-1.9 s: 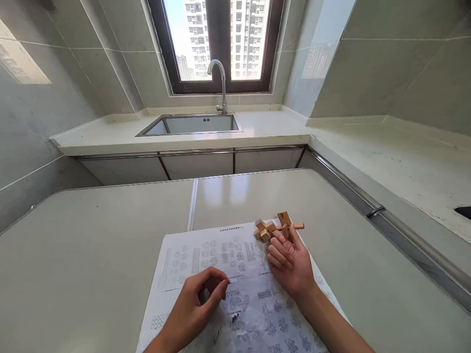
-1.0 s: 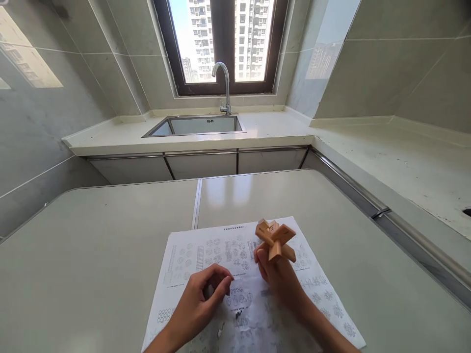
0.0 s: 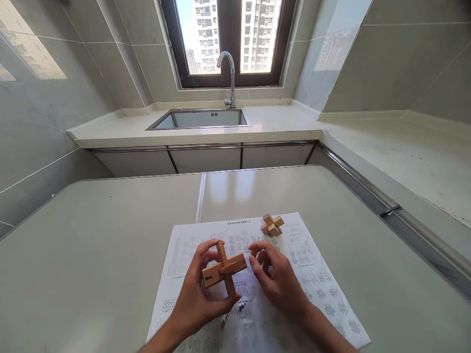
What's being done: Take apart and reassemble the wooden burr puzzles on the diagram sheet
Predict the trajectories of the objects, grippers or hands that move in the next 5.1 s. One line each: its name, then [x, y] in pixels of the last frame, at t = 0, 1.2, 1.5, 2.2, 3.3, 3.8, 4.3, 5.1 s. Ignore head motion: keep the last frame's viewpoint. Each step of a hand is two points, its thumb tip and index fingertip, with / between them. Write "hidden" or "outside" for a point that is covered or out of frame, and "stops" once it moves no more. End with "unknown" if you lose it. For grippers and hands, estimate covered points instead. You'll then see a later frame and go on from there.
flat brown notched wooden slat: [226, 270] [230, 270] [235, 259] [241, 264] [226, 293] [229, 279] [231, 277] [235, 280]
flat brown notched wooden slat with black mark: [233, 266] [232, 267] [241, 251] [241, 256] [225, 243] [218, 237] [228, 247] [235, 260]
flat brown wooden slat with closed slot: [223, 272] [231, 275] [238, 264] [236, 257] [220, 248] [215, 239] [225, 251] [230, 263]
left hand: [237, 292]/[218, 244] [244, 302]/[226, 244] [237, 278]/[233, 262] [227, 269]/[228, 287] [212, 248]/[210, 270] [205, 244]/[205, 263] [215, 252]/[214, 270] [219, 262]/[220, 280]
right hand: [250, 259]/[249, 254] [243, 269]/[243, 272] [247, 263]/[253, 269] [239, 277]/[238, 282] [234, 291]/[231, 290] [240, 276]/[239, 277] [240, 273]/[243, 278] [247, 267]/[243, 262]

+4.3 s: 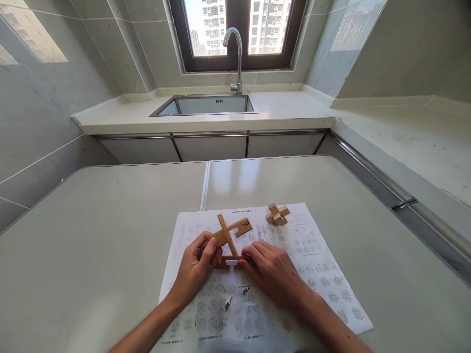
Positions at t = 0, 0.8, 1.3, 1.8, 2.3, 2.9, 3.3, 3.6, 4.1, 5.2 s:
flat brown notched wooden slat with black mark: [231, 232] [239, 245] [242, 253] [241, 256] [241, 257] [242, 252] [243, 251] [242, 251] [252, 233] [238, 248]
flat brown wooden slat with closed slot: [228, 236] [233, 248] [241, 259] [239, 262] [238, 263] [231, 263] [222, 260] [221, 260] [229, 260] [240, 284]
left hand: [219, 236]/[217, 254] [223, 247]/[223, 263] [228, 267]/[240, 242] [223, 267]/[244, 252] [221, 269]/[242, 253] [221, 261]/[236, 253] [220, 253]/[228, 252] [219, 250]/[228, 249] [231, 255]/[232, 258] [242, 284]/[239, 280]
right hand: [242, 258]/[245, 263] [250, 252]/[246, 247] [256, 246]/[251, 257] [254, 250]/[249, 260] [253, 251]/[248, 261] [255, 249]/[250, 259] [255, 248]/[251, 259] [253, 249]/[250, 259] [260, 232]/[260, 241] [251, 246]/[240, 243]

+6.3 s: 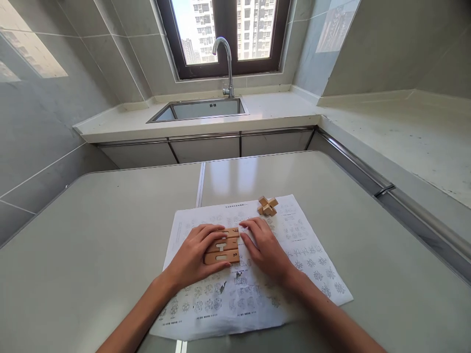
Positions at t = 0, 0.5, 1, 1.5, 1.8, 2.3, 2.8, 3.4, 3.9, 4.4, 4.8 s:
flat brown notched wooden slat: [223, 245] [186, 224] [183, 221] [180, 222] stops
flat brown notched wooden slat with black mark: [226, 233] [181, 218] [178, 215] [173, 218] stops
flat brown wooden slat with closed slot: [222, 258] [193, 228] [189, 224] stops
pale notched wooden block: [267, 206] [267, 206] [267, 206] [267, 204] [267, 206] [245, 216] [224, 246] [226, 249] [223, 244] stops
pale notched wooden block: [267, 206] [267, 206] [267, 206] [267, 205] [268, 206] [246, 217] [226, 244] [227, 250] [224, 246] [224, 242] [228, 235]
pale notched wooden block with black mark: [267, 206] [267, 206] [267, 206] [267, 205] [268, 206] [247, 218] [225, 239] [232, 245] [229, 241] [229, 237] [236, 232]
left hand: [228, 262]/[229, 237] [199, 227]/[187, 216] [193, 221]/[182, 208] [232, 247]/[236, 242] [230, 253]/[234, 251] [229, 250]/[228, 234] [221, 250]/[227, 231] [229, 264]/[227, 234] [228, 258]/[222, 229] [230, 258]/[227, 233] [228, 253]/[224, 229]
right hand: [244, 233]/[238, 226] [247, 233]/[243, 227] [247, 230]/[243, 231] [266, 205]/[257, 215] [270, 205]/[260, 210] [245, 220]/[241, 237] [228, 252]/[228, 263] [223, 257]/[233, 253] [228, 245]/[232, 244] [232, 242]/[231, 239] [237, 236]/[233, 233]

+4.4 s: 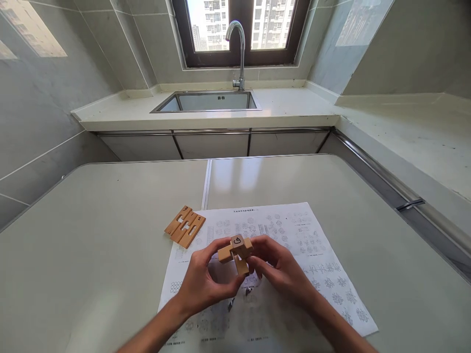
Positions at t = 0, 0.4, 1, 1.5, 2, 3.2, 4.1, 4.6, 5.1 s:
pale notched wooden block: [239, 262] [238, 259] [236, 252] stops
pale notched wooden block: [233, 251] [237, 243] [239, 236] [237, 240] [235, 241] [240, 246] [233, 236] [217, 236] [221, 246]
pale notched wooden block with black mark: [239, 246] [247, 240] [247, 235] [243, 239] [242, 242] [242, 252] [231, 263] [247, 239] [247, 242]
left hand: [242, 274]/[239, 244] [238, 265]/[235, 238] [238, 257]/[229, 228] [227, 247]/[231, 240] [226, 246]/[230, 241] [230, 252]/[234, 248] [226, 248]/[226, 247] [215, 242]/[209, 249] [221, 254]/[216, 258]
right hand: [247, 257]/[244, 251] [252, 250]/[246, 243] [253, 245]/[251, 238] [251, 247]/[248, 241] [248, 253]/[243, 248] [253, 258]/[245, 272] [240, 274]/[238, 276] [251, 251]/[259, 257] [254, 253]/[260, 257]

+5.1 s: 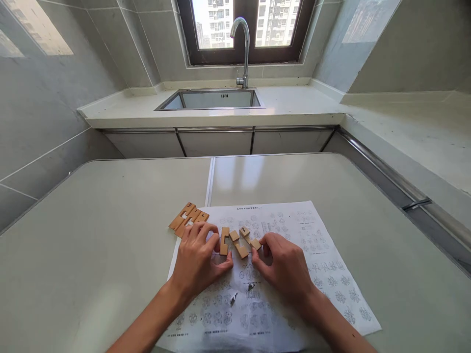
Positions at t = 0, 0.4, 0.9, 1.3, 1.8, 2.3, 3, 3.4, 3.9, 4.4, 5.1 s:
pale notched wooden block: [238, 244] [238, 244] [237, 249] [233, 253] [219, 250] [178, 267] [181, 262] stops
pale notched wooden block: [224, 241] [228, 245] [229, 251] [224, 253] [210, 252] [169, 273] [172, 270] stops
pale notched wooden block with black mark: [250, 238] [247, 243] [244, 246] [240, 249] [226, 245] [185, 259] [188, 255] stops
left hand: [223, 249]/[219, 253] [234, 264]/[233, 236] [243, 266]/[242, 235] [242, 264]/[242, 236] [229, 256]/[228, 232] [194, 267]/[178, 247] [158, 201]/[160, 204] [171, 204]/[171, 208] [174, 206]/[174, 210] stops
right hand: [257, 249]/[262, 253] [256, 253]/[258, 253] [248, 261]/[243, 251] [248, 260]/[243, 252] [250, 254]/[246, 251] [251, 254]/[245, 251] [251, 253]/[246, 256] stops

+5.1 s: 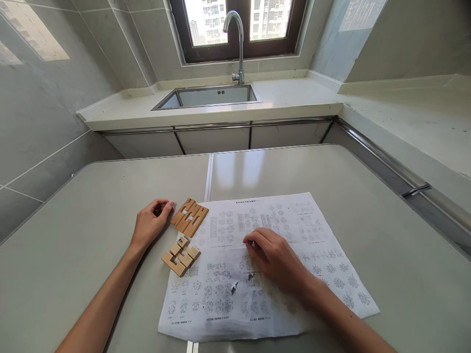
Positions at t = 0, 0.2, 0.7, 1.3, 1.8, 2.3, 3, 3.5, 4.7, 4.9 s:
flat brown notched wooden slat: [190, 218] [190, 218] [190, 218] [190, 218] [190, 218] [191, 212] [198, 210] [201, 215] [243, 238] [244, 239]
flat brown notched wooden slat with black mark: [183, 213] [183, 213] [183, 213] [183, 213] [183, 213] [185, 208] [192, 206] hidden [236, 228] [238, 228]
flat brown wooden slat with closed slot: [197, 222] [197, 222] [197, 222] [197, 222] [197, 222] [198, 222] [204, 221] [216, 223] [256, 241] [259, 236]
left hand: [174, 203]/[173, 206] [174, 203]/[173, 206] [174, 203]/[173, 206] [173, 203]/[173, 207] [188, 213]/[180, 207] [196, 217]/[183, 214] [202, 217]/[190, 214] [208, 202]/[198, 203] [235, 231]/[226, 239] [236, 233]/[229, 243]
right hand: [252, 244]/[245, 248] [251, 244]/[245, 248] [252, 244]/[245, 248] [251, 244]/[245, 247] [251, 243]/[245, 248] [252, 243]/[246, 249] [251, 242]/[247, 248] [251, 241]/[246, 247] [246, 254]/[252, 223] [246, 249]/[258, 218]

